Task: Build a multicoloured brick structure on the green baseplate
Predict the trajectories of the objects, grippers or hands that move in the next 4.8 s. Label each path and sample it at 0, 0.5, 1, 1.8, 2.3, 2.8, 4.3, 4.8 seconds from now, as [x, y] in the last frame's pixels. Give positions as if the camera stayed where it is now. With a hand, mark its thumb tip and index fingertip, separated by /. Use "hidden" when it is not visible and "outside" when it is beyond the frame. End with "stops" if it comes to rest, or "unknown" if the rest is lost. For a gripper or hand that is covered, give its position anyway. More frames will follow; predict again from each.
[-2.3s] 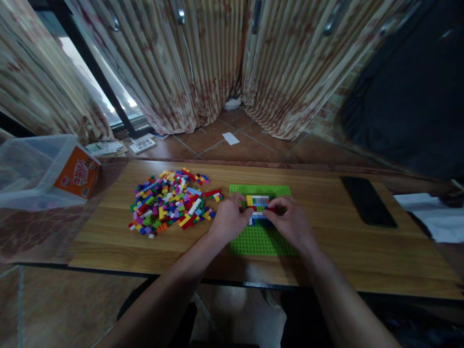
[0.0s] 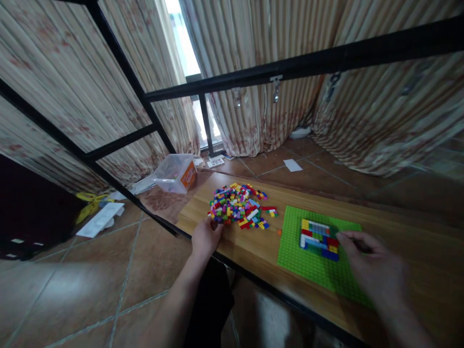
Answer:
small pale brick: [213, 224] [257, 232] [335, 246] [322, 238] stops
left hand: [221, 225]/[218, 229] [283, 242]/[274, 247] [351, 241]/[339, 242] [303, 227]/[304, 231] [302, 227]/[305, 233] stops
right hand: [340, 234]/[340, 238] [328, 240]/[321, 238] [337, 247]/[330, 241] [323, 239]/[321, 237] [323, 238]/[322, 238] [325, 238]/[324, 238] [331, 240]/[325, 240] [336, 243]/[323, 241]

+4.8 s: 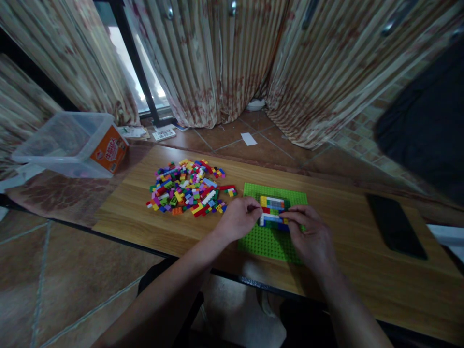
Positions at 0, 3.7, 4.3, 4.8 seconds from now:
right hand: [290, 219]/[279, 218] [295, 196]/[285, 198] [287, 203]/[284, 202] [303, 201]/[297, 201]

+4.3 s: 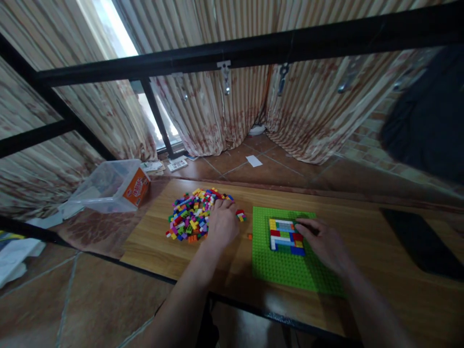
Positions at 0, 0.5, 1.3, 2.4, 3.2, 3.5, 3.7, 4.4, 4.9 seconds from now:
long red brick: [239, 212] [238, 211] [281, 240] [286, 245] stops
left hand: [232, 216]/[240, 210] [230, 214]/[235, 211] [279, 244]/[283, 244] [267, 234]/[272, 232] [275, 237]/[273, 230] stops
right hand: [297, 224]/[295, 222] [312, 221]/[307, 221] [291, 242]/[284, 238] [296, 248]/[288, 250] [289, 245]/[285, 250] [299, 238]/[296, 240] [298, 234]/[302, 229] [289, 238]/[297, 222] [296, 239]/[299, 227]

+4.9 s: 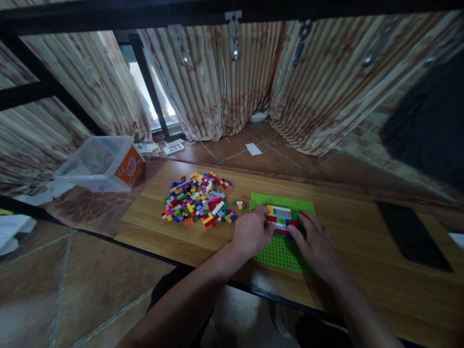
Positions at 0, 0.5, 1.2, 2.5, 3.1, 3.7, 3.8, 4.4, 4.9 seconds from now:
handful of assorted bricks: hidden hidden hidden [246, 213] [253, 222] [233, 210] [230, 212] [232, 217] [231, 220]
small blue brick: hidden hidden hidden [250, 221] [256, 227] [235, 215] [231, 215] hidden hidden
left hand: [272, 225]/[269, 215] [259, 211]/[260, 207] [220, 195]/[223, 187] [250, 206]/[251, 204] [262, 203]/[256, 215] [237, 192]/[238, 202] [237, 192]/[240, 204] [244, 206]/[241, 215] [245, 209]/[242, 217]
right hand: [292, 226]/[296, 215] [309, 215]/[307, 212] [305, 218]/[303, 216] [260, 213]/[258, 205] [260, 210]/[257, 209] [254, 212]/[251, 209] [254, 211]/[251, 209] [249, 213]/[247, 211] [246, 214]/[241, 207]

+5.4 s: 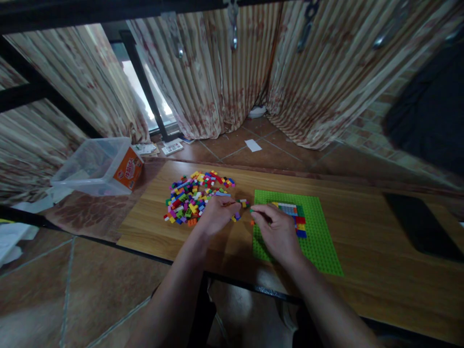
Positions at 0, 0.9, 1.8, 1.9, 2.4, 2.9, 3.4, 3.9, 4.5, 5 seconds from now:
handful of assorted bricks: [235, 217] [235, 212] [239, 208] [232, 207] [232, 204] [235, 205] stops
small blue brick: hidden [239, 210] [251, 208] [246, 210] [308, 209] [313, 223] [303, 221] [299, 221] stops
left hand: [243, 207]/[241, 214] [243, 195]/[246, 200] [238, 189]/[245, 197] [234, 186]/[242, 194] [234, 182]/[239, 192] [239, 184]/[242, 192] [240, 184]/[243, 192] stops
right hand: [254, 213]/[248, 212] [247, 215]/[242, 207] [252, 210]/[250, 207] [250, 213]/[247, 211] [311, 206]/[306, 211] [313, 225]/[312, 219] [308, 223]/[303, 222] [305, 223]/[301, 221] [302, 222]/[302, 221] [300, 220]/[303, 222]

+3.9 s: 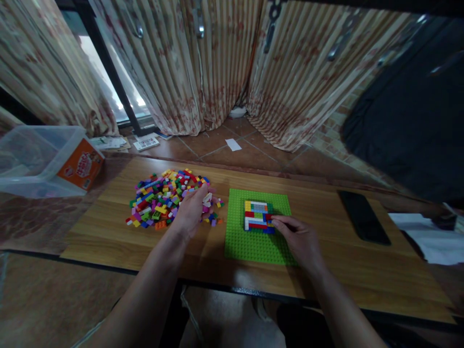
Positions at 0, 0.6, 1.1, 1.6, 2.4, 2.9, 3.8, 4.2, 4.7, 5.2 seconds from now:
handful of assorted bricks: [207, 205] [207, 205] [209, 205] [211, 208] [217, 207] [226, 210] [218, 208] [207, 207] [207, 213] [207, 213]
magenta brick: hidden hidden hidden hidden [215, 213] [231, 215] [233, 209] [219, 217] stops
left hand: [211, 182]/[216, 192] [211, 183]/[216, 192] [212, 185]/[218, 194] [215, 186]/[220, 196] [214, 189]/[226, 196] [224, 196]/[236, 197] [229, 203]/[228, 212] [208, 204]/[212, 208] [205, 214]/[211, 201] [158, 208]/[163, 198]
right hand: [273, 221]/[271, 220] [271, 220]/[271, 220] [269, 219]/[272, 220] [269, 220]/[272, 221] [271, 209]/[268, 210] [234, 216]/[231, 214] [236, 212]/[236, 210] [221, 219]/[220, 218] stops

